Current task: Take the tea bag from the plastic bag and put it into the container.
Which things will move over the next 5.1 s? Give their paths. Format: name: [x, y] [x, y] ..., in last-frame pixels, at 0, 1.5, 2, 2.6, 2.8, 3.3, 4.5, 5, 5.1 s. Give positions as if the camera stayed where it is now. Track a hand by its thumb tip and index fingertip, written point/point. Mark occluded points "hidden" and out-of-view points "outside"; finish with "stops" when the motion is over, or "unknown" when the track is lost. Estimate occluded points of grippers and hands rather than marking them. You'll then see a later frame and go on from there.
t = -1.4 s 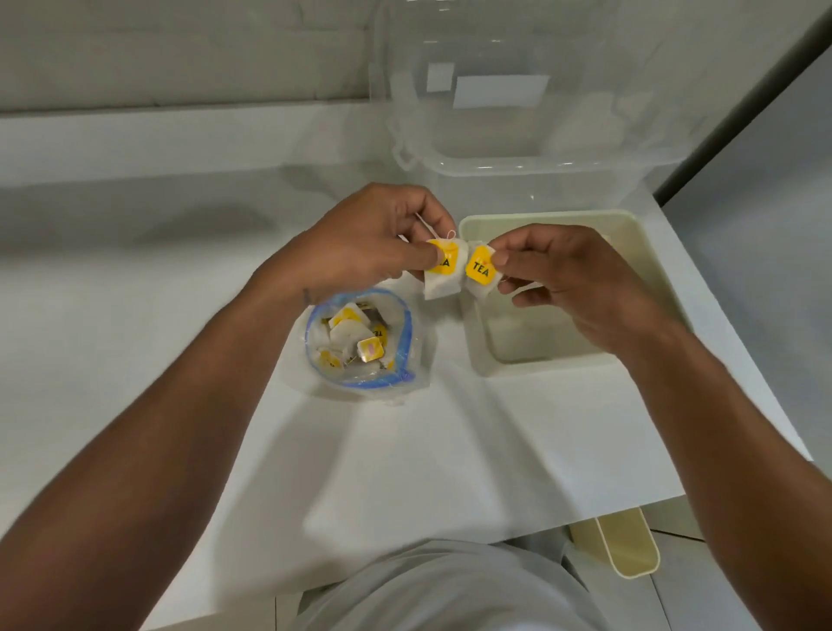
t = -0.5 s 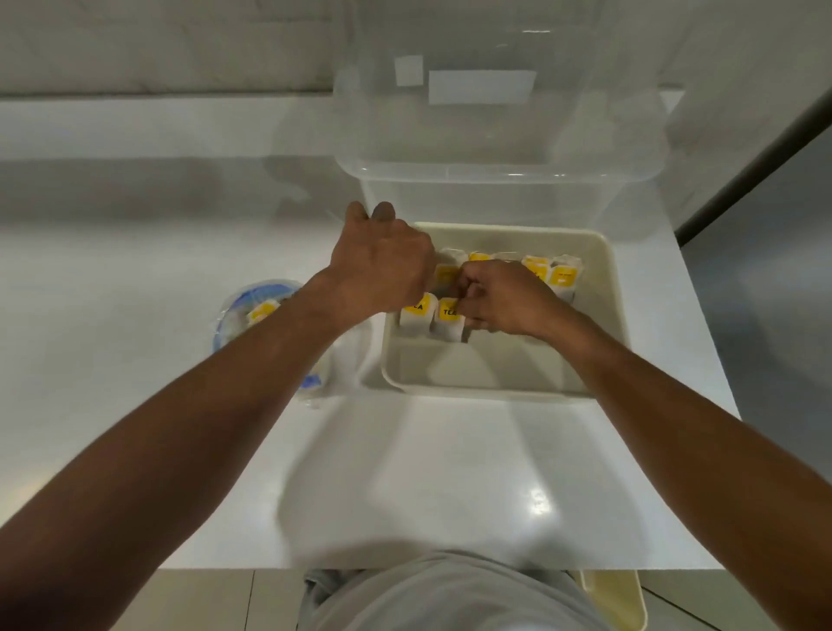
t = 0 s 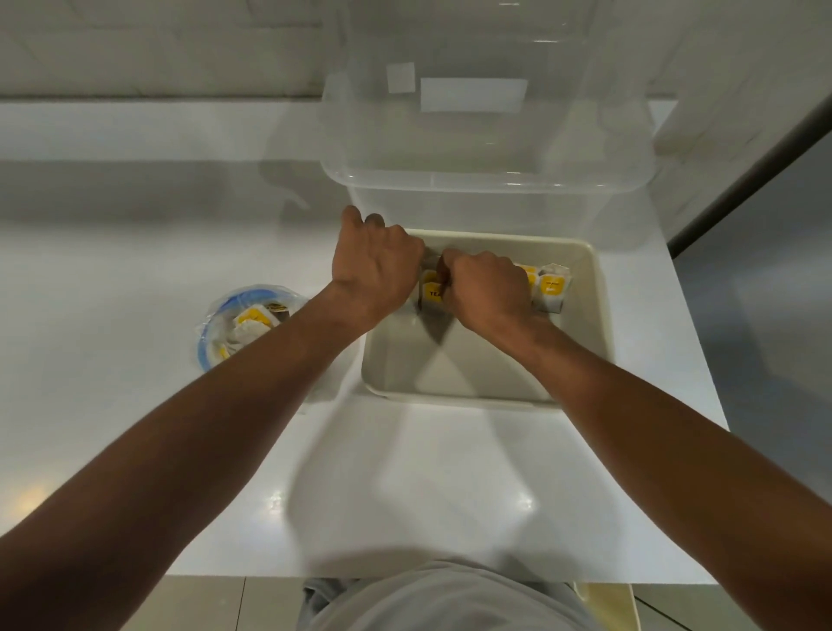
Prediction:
tea bag with yellow tag: hidden hidden hidden hidden hidden hidden [205, 326] [242, 325] [247, 330]
left hand: [391, 256]/[394, 270] [409, 303]/[415, 294] [316, 312]/[323, 301] [236, 352]/[252, 326] [229, 350]/[236, 318] [234, 331]/[246, 309] [210, 286]/[226, 280] [243, 306]/[245, 296] [244, 309]/[246, 302]
right hand: [451, 281]/[449, 272] [436, 319]/[434, 314] [340, 328]/[337, 323] [256, 354]/[256, 345] [277, 360]/[283, 339] [260, 346]/[273, 336] [256, 320]/[263, 314] [271, 317]/[272, 311] [273, 315]/[271, 314]

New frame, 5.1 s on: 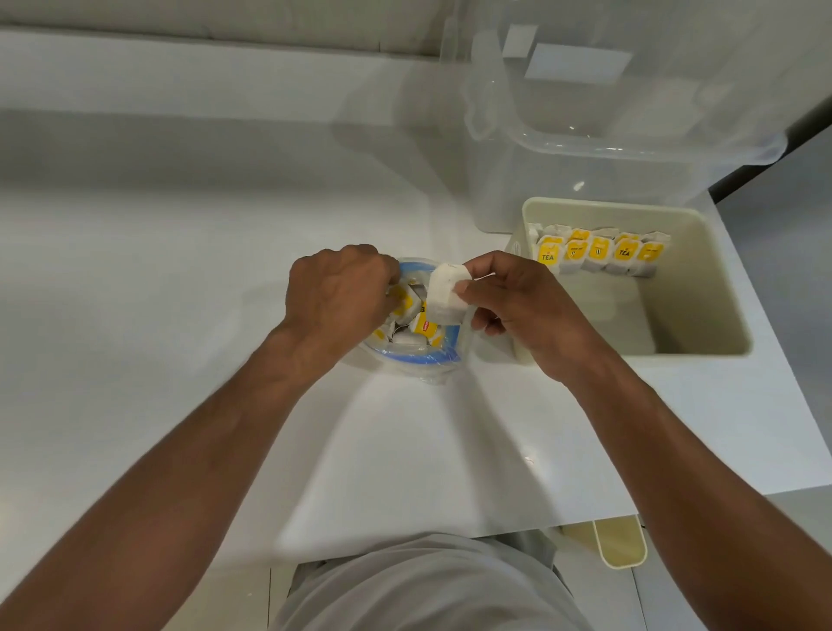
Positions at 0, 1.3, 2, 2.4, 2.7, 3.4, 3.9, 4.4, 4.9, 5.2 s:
tea bag with yellow tag: [404, 303] [412, 267] [521, 259] [590, 258] [589, 264] [570, 262] [570, 260] [579, 255] [573, 258] [573, 258]
white tea bag: [446, 293] [432, 300] [562, 276] [630, 267] [616, 261] [595, 265] [597, 264] stops
left hand: [398, 281]/[389, 275] [420, 272]/[425, 258] [524, 255]/[528, 248] [581, 248]/[599, 246] [597, 258]/[591, 253] [578, 230]/[571, 229] [560, 259]/[559, 256] [591, 254]/[568, 246] [585, 296]/[563, 279] [592, 294]/[574, 274]
right hand: [459, 285]/[458, 284] [452, 301]/[448, 290] [578, 269]/[580, 266] [646, 262]/[648, 260] [628, 262]/[628, 259] [610, 253]/[609, 249] [616, 253]/[615, 239] [626, 258]/[632, 254] [618, 277]/[601, 277] [612, 273]/[603, 273]

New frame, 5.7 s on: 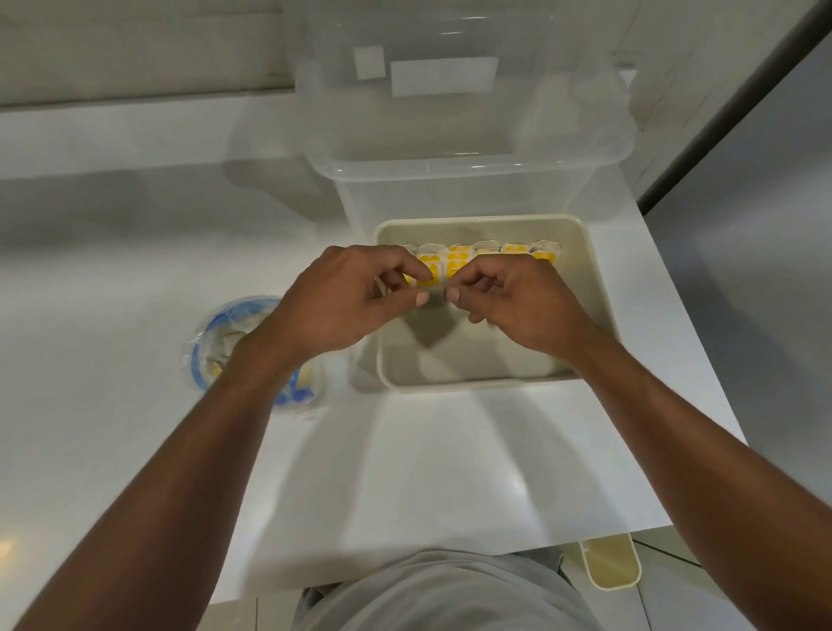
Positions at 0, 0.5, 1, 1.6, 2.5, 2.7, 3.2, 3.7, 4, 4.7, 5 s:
tea bag with yellow tag: hidden hidden hidden [256, 354] [270, 358] [271, 354] [273, 348] [256, 373] [250, 374] [257, 361] [281, 351]
white tea bag: hidden hidden hidden hidden hidden hidden [231, 367] [213, 342] [215, 354] [211, 365] [231, 358]
left hand: [423, 296]/[426, 280] [248, 333]/[264, 315] [252, 399]/[264, 368] [250, 359]/[253, 352] [273, 386]/[261, 357] [263, 382]/[258, 377] [237, 362]/[255, 348] [230, 330]/[226, 341] [230, 337]/[231, 338] [233, 338]/[237, 340] [255, 331]/[260, 333]
right hand: [447, 290]/[449, 293] [285, 330]/[283, 325] [270, 381]/[279, 368] [273, 380]/[266, 326] [273, 338]/[277, 346] [280, 336]/[282, 345] [271, 342]/[277, 336] [252, 367]/[257, 362] [244, 378]/[246, 370] [253, 356]/[257, 347] [281, 342]/[289, 339]

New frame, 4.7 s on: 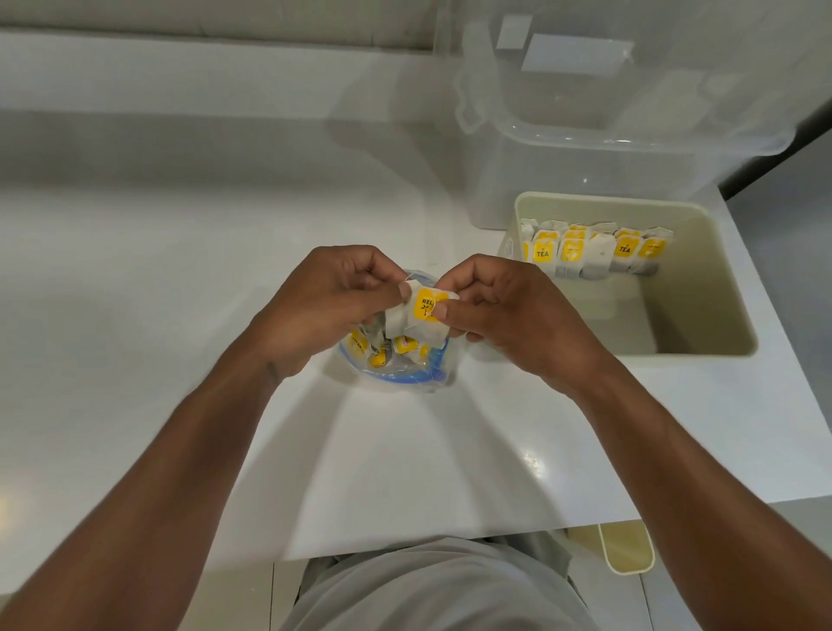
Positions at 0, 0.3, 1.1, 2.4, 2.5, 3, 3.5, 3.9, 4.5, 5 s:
tea bag with yellow tag: [430, 314] [460, 305] [653, 258] stops
white tea bag: [399, 312] [425, 305] [627, 260] [618, 262] [622, 261] stops
left hand: [404, 289]/[406, 292] [435, 284]/[439, 286] [639, 249]/[645, 245] [620, 240]/[611, 228] [626, 238]/[612, 227] [628, 286]/[624, 272] [639, 284]/[626, 264] [618, 275]/[611, 258] [431, 309]/[434, 290] [373, 355]/[385, 324]
right hand: [433, 307]/[436, 299] [470, 295]/[476, 293] [690, 248]/[680, 244] [689, 252]/[692, 252] [698, 245]/[694, 243] [662, 285]/[650, 286] [657, 277]/[642, 270] [621, 269]/[620, 269] [464, 309]/[455, 301] [423, 347]/[423, 329]

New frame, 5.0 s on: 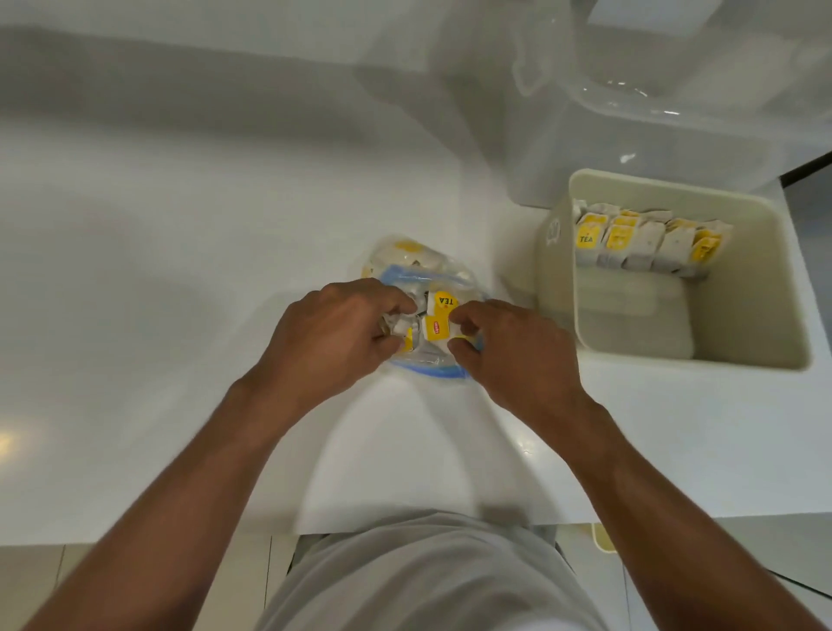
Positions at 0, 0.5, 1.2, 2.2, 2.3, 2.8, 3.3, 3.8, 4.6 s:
tea bag with yellow tag: hidden [423, 321] [455, 302] [422, 272] [416, 269] [420, 254] [437, 274] [428, 265] [464, 258]
white tea bag: hidden hidden [481, 284] [479, 295] [483, 298] [493, 298] [509, 303] [493, 281] [495, 276]
left hand: [400, 336]/[415, 304] [437, 289]/[438, 278] [460, 311]/[454, 288] [423, 267]/[415, 271] [418, 262]/[411, 267] [422, 248]/[423, 258] [434, 264]/[434, 270] [421, 256]/[426, 256] [451, 269]/[461, 267]
right hand: [454, 331]/[453, 311] [433, 325]/[442, 291] [475, 299]/[476, 280] [500, 309]/[477, 278] [502, 316]/[474, 284] [503, 312]/[473, 286] [495, 293]/[461, 296] [480, 287]/[481, 284] [509, 260]/[514, 259]

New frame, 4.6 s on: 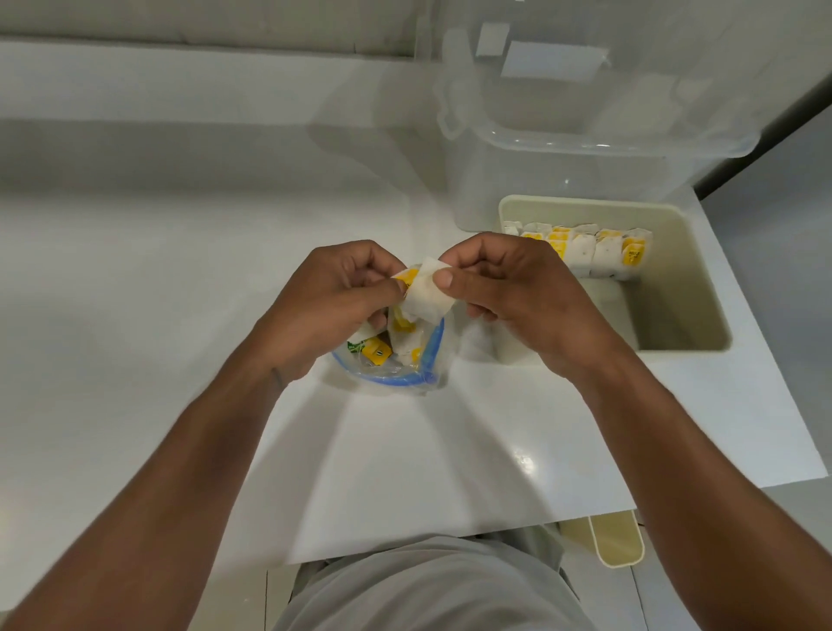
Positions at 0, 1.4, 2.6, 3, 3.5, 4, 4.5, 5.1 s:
tea bag with yellow tag: [406, 281] [518, 275] hidden hidden [510, 248] stops
white tea bag: [428, 291] [593, 262] [533, 272] [545, 270] [540, 268] [535, 266] stops
left hand: [395, 291]/[403, 288] [527, 239]/[517, 246] [514, 226]/[526, 238] [534, 247]/[529, 254] [528, 297]/[513, 291] [529, 293]/[522, 282] [545, 272]/[541, 270] [457, 300]/[463, 296]
right hand: [438, 276]/[441, 275] [595, 251]/[594, 245] [540, 263]/[534, 256] [558, 261]/[554, 246] [543, 288]/[531, 282] [542, 278]/[526, 266] [550, 277]/[546, 270] [490, 286]/[487, 280]

